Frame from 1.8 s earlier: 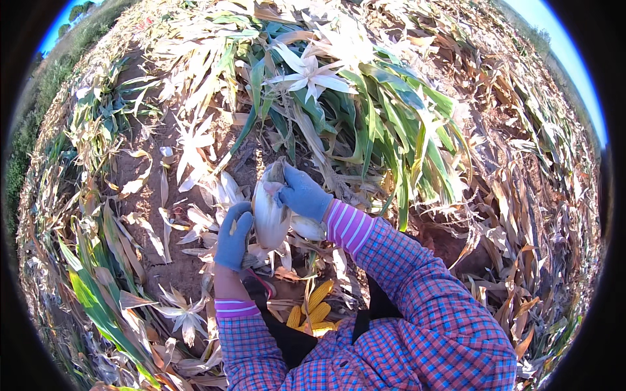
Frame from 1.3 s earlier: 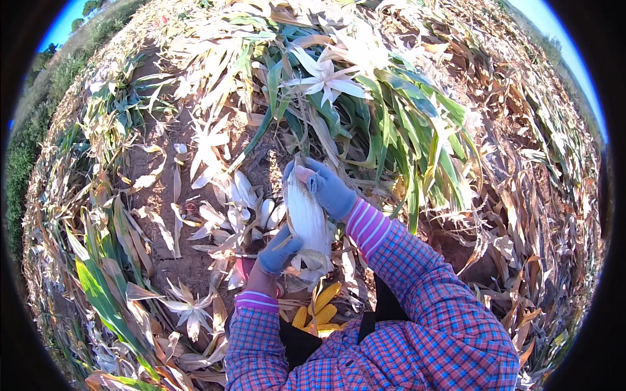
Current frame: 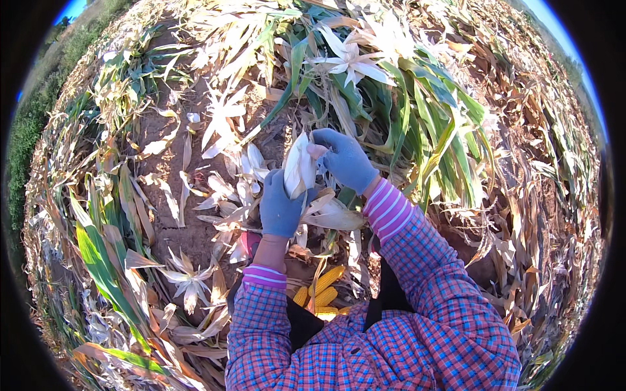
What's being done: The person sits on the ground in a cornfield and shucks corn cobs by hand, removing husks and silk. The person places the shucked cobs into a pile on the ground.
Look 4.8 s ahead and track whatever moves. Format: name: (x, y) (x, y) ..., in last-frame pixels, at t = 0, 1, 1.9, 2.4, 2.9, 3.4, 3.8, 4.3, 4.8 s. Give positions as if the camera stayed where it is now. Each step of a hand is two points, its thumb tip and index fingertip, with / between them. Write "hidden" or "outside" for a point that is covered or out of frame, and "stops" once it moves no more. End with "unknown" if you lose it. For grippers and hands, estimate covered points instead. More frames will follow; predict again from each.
ear of corn with pale husk: (301, 174) (295, 170) (279, 182) (279, 178) (228, 180) (223, 178) (284, 178) (302, 190) (300, 188)
left hand: (310, 191)/(287, 172) (299, 187)/(275, 167) (294, 174)/(273, 160) (286, 173)/(294, 166) (230, 160)/(241, 155) (222, 168)/(216, 166) (298, 187)/(287, 169) (317, 197)/(302, 181) (314, 197)/(298, 180)
right hand: (309, 144)/(311, 138) (320, 136)/(315, 140) (311, 148)/(301, 149) (317, 141)/(313, 152) (338, 138)/(328, 146) (336, 133)/(329, 139) (314, 144)/(311, 141) (306, 167)/(309, 159) (317, 161)/(313, 157)

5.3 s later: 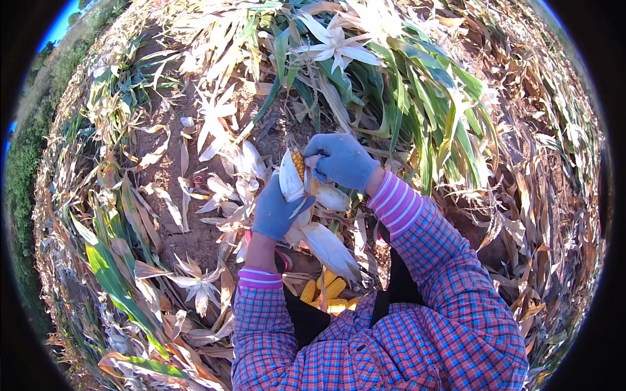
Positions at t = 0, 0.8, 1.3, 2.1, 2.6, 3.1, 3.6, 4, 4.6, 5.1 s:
ear of corn with pale husk: (293, 185) (299, 189) (304, 196) (311, 197) (314, 209) (304, 194) (283, 167) (286, 167) (304, 197) (302, 192)
left hand: (312, 196)/(294, 178) (314, 201)/(297, 179) (317, 209)/(306, 184) (320, 211)/(307, 189) (322, 228)/(316, 199) (313, 209)/(299, 183) (288, 182)/(283, 170) (283, 174)/(280, 158) (271, 169)/(284, 164) (273, 168)/(287, 163)
right hand: (307, 162)/(306, 158) (315, 163)/(314, 162) (319, 171)/(315, 166) (327, 174)/(330, 175) (329, 178)/(328, 181) (322, 167)/(317, 175) (316, 142)/(313, 148) (315, 144)/(304, 148) (325, 135)/(320, 139) (301, 188)/(292, 164)

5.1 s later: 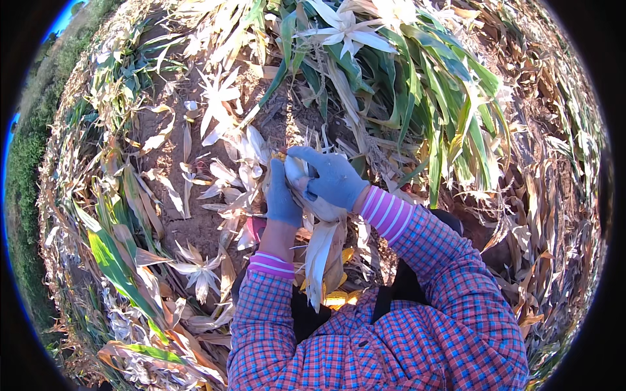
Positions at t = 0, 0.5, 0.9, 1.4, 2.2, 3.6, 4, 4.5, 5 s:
ear of corn with pale husk: (304, 185) (300, 185) (302, 189) (302, 191) (294, 180) (301, 162) (289, 162) (293, 166) (312, 171)
left hand: (274, 159)/(289, 153) (271, 160)/(286, 153) (277, 161)/(291, 158) (280, 161)/(295, 160) (283, 161)/(283, 158) (300, 162)/(297, 150) (281, 157)/(283, 148) (305, 166)/(277, 142) (325, 180)/(298, 141)
right hand: (303, 182)/(294, 155) (300, 179)/(294, 154) (303, 172)/(299, 166) (316, 179)/(312, 176) (302, 172)/(307, 178) (314, 156)/(307, 162) (326, 147)/(321, 162) (317, 148)/(323, 142) (307, 176)/(308, 131)

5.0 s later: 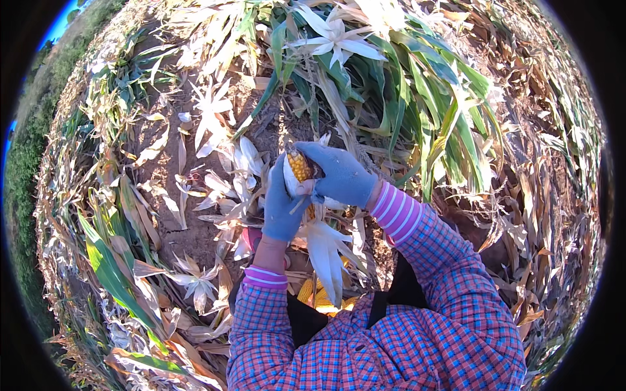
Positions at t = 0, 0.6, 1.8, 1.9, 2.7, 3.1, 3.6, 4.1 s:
ear of corn with pale husk: (301, 182) (299, 189) (291, 181) (288, 182) (238, 184) (266, 187) (293, 199) (295, 196)
clump of reddish-brown corn silk: hidden hidden hidden hidden (335, 165) (321, 172) hidden hidden
left hand: (315, 191)/(287, 153) (310, 196)/(288, 158) (292, 172)/(294, 162) (282, 171)/(288, 165) (215, 169)/(218, 165) (266, 170)/(257, 163) (312, 192)/(292, 164) (309, 193)/(285, 159)
right hand: (297, 187)/(297, 144) (306, 162)/(301, 158) (305, 171)/(307, 167) (305, 177)/(304, 172) (344, 154)/(343, 158) (329, 152)/(326, 156) (296, 183)/(301, 175) (310, 180)/(309, 177)

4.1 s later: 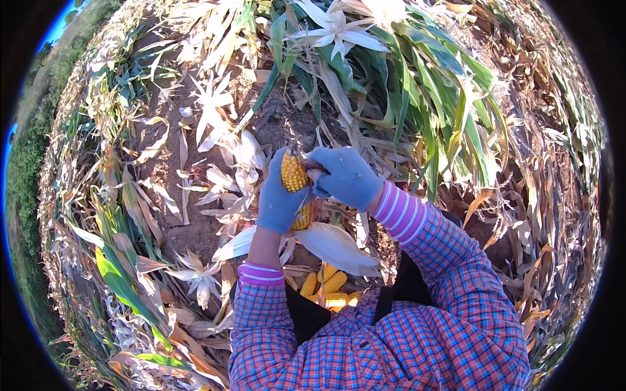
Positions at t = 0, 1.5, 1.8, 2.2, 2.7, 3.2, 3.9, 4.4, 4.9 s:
ear of corn with pale husk: (297, 190) (308, 203) (308, 203) (310, 205) (316, 214) (315, 217) (308, 214) (307, 213) (309, 238)
left hand: (311, 187)/(287, 152) (329, 201)/(308, 159) (328, 204)/(313, 162) (323, 200)/(317, 168) (329, 213)/(319, 163) (324, 212)/(318, 163) (307, 199)/(315, 161) (310, 201)/(310, 160) (310, 234)/(312, 174)
right hand: (313, 174)/(312, 170) (322, 180)/(327, 179) (325, 177)/(326, 181) (325, 179)/(326, 184) (331, 189)/(321, 175) (330, 187)/(331, 186) (322, 185)/(309, 162) (318, 180)/(318, 179) (316, 205)/(310, 198)

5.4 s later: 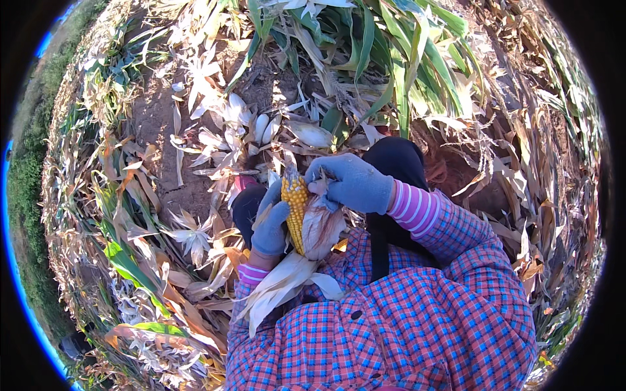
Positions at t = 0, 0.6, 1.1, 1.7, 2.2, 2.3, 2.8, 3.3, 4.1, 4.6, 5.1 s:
ear of corn with pale husk: (297, 211) (284, 221) (297, 219) (229, 203) (277, 209) (274, 199) (264, 175) (259, 168) (257, 116) (228, 115) (264, 102)
clump of reddish-brown corn silk: hidden (309, 214) (322, 213) (347, 217) (403, 170) (430, 171) (441, 165) (441, 165) hidden hidden hidden
left hand: (283, 206)/(294, 176) (272, 215)/(280, 190) (309, 221)/(296, 189) (191, 198)/(199, 164) (290, 219)/(273, 178) (276, 202)/(260, 164) (248, 162)/(247, 144) (246, 156)/(242, 144) (260, 101)/(244, 91) (211, 94)/(207, 87) (272, 91)/(256, 81)
right hand: (310, 187)/(309, 185) (321, 217)/(320, 214) (335, 232)/(323, 212) (339, 220)/(336, 214) (420, 143)/(411, 149) (448, 133)/(438, 136) (453, 164)/(458, 166) (452, 147)/(457, 143) (289, 133)/(276, 99) (270, 146)/(275, 113) (276, 132)/(269, 93)

